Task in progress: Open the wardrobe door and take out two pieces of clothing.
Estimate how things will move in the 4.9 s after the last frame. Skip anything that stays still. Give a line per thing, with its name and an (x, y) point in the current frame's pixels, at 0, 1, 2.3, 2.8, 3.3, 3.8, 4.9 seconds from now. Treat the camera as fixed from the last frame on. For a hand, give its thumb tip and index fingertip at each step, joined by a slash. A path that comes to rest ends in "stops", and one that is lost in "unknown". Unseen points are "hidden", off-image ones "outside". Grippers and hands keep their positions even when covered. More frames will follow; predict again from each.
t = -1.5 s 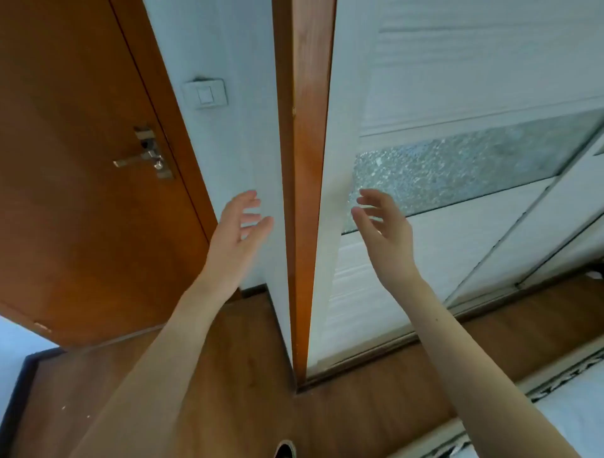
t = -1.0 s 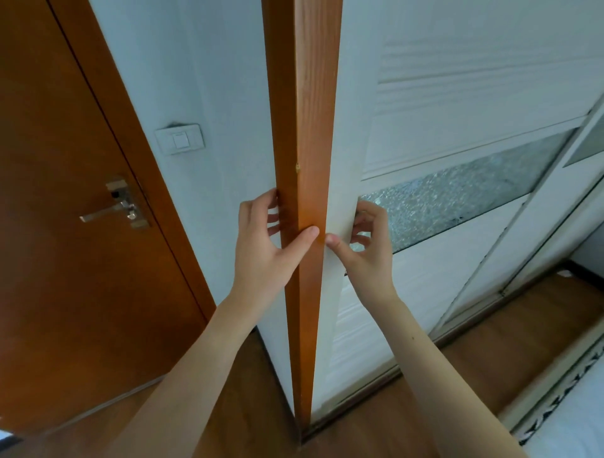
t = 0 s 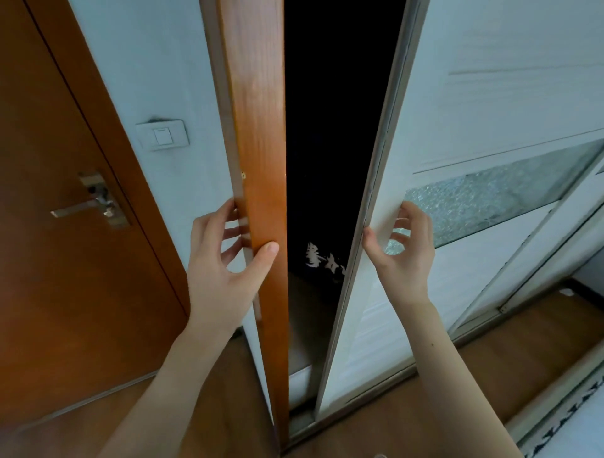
white sliding wardrobe door: (477, 194) (591, 152) outside outside hidden hidden hidden
navy shorts on purple hanger: (316, 179) (316, 179) (316, 179) (316, 179) (316, 179) (302, 111) (345, 160)
black T-shirt on blue hanger: hidden (353, 123) (353, 123) (353, 123) (353, 123) (341, 124) (406, 140)
left hand: (275, 242)/(242, 204) (474, 221)/(468, 204) (550, 192)/(537, 189) (499, 147)/(494, 141) outside outside outside
right hand: (365, 229)/(396, 205) (487, 193)/(510, 172) (565, 168)/(586, 155) (540, 114)/(529, 106) outside outside outside

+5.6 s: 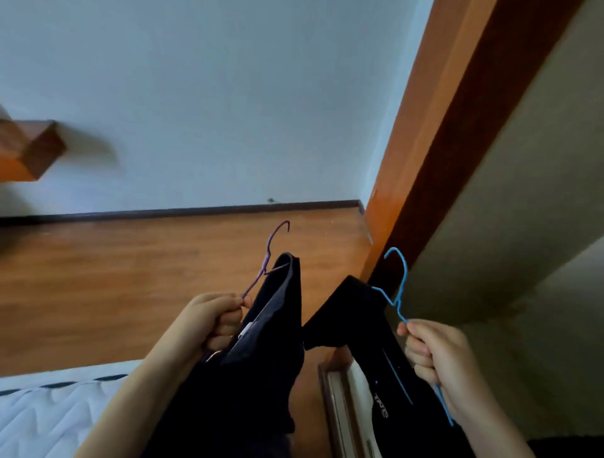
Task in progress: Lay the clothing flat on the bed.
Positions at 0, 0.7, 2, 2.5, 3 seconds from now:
navy shorts on purple hanger: (241, 387) (173, 265) (45, 208) outside outside
black T-shirt on blue hanger: (396, 397) (296, 258) (109, 162) outside outside
left hand: (239, 304)/(249, 306) (149, 207)/(159, 209) outside/(8, 173) outside outside
right hand: (409, 327)/(400, 336) (285, 173)/(279, 176) (68, 118)/(72, 119) outside outside

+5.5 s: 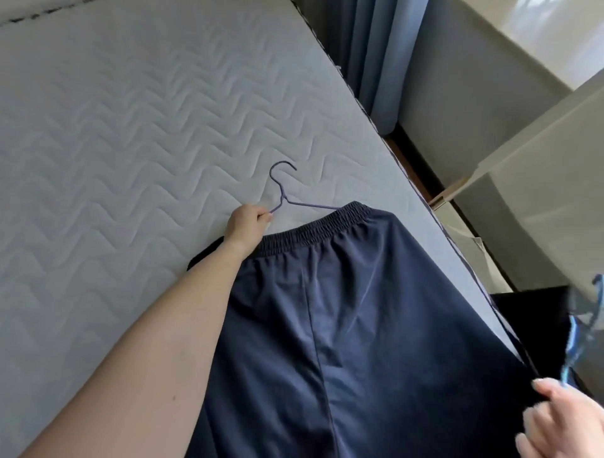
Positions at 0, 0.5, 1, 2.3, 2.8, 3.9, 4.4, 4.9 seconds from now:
navy shorts on purple hanger: hidden (334, 348) (345, 342) stops
black T-shirt on blue hanger: hidden outside hidden hidden hidden outside outside (3, 381)

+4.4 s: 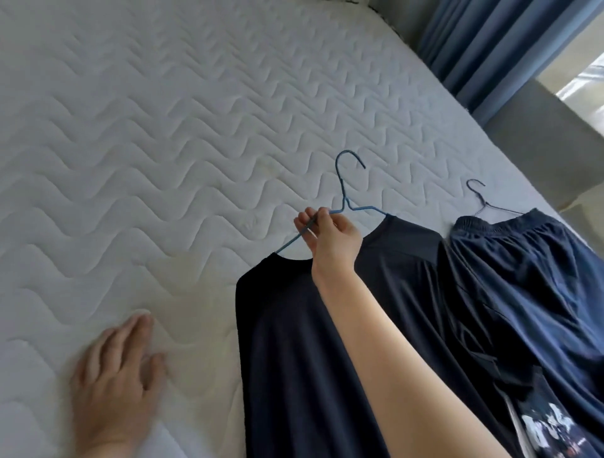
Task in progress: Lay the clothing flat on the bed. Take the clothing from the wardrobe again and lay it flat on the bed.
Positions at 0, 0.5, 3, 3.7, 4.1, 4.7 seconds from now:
black T-shirt on blue hanger: (354, 368) (337, 318) hidden hidden hidden hidden
left hand: (153, 352)/(140, 321) (163, 378)/(176, 366) unknown
right hand: (322, 211)/(313, 212) (295, 195)/(288, 194) unknown

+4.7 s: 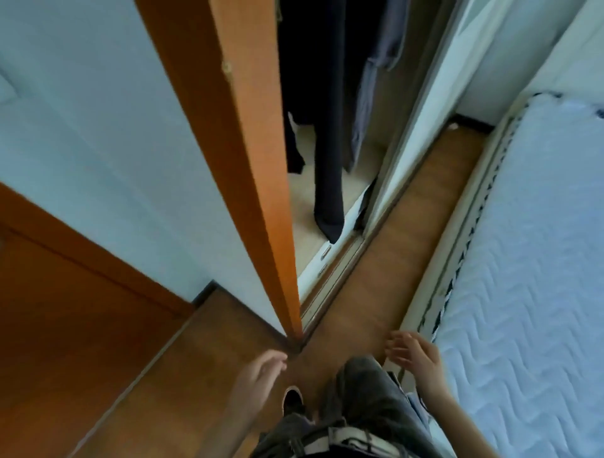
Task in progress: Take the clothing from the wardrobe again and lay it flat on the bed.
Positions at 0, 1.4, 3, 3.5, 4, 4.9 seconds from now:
black trousers on purple hanger: (316, 85) (316, 85) (315, 24) (449, 73) outside outside
gray T-shirt on blue hanger: (376, 66) (376, 66) (479, 31) (594, 173) outside outside
left hand: (280, 357)/(290, 360) outside outside unknown
right hand: (403, 337)/(389, 341) outside outside outside outside unknown

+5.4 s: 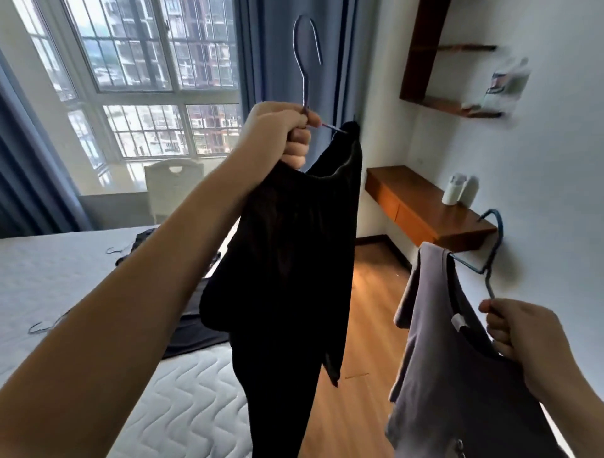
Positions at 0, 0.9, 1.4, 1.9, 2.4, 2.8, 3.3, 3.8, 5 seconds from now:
black trousers on purple hanger: (288, 293) hidden hidden hidden hidden (145, 404) stops
gray T-shirt on blue hanger: (453, 387) hidden hidden hidden hidden hidden hidden outside outside

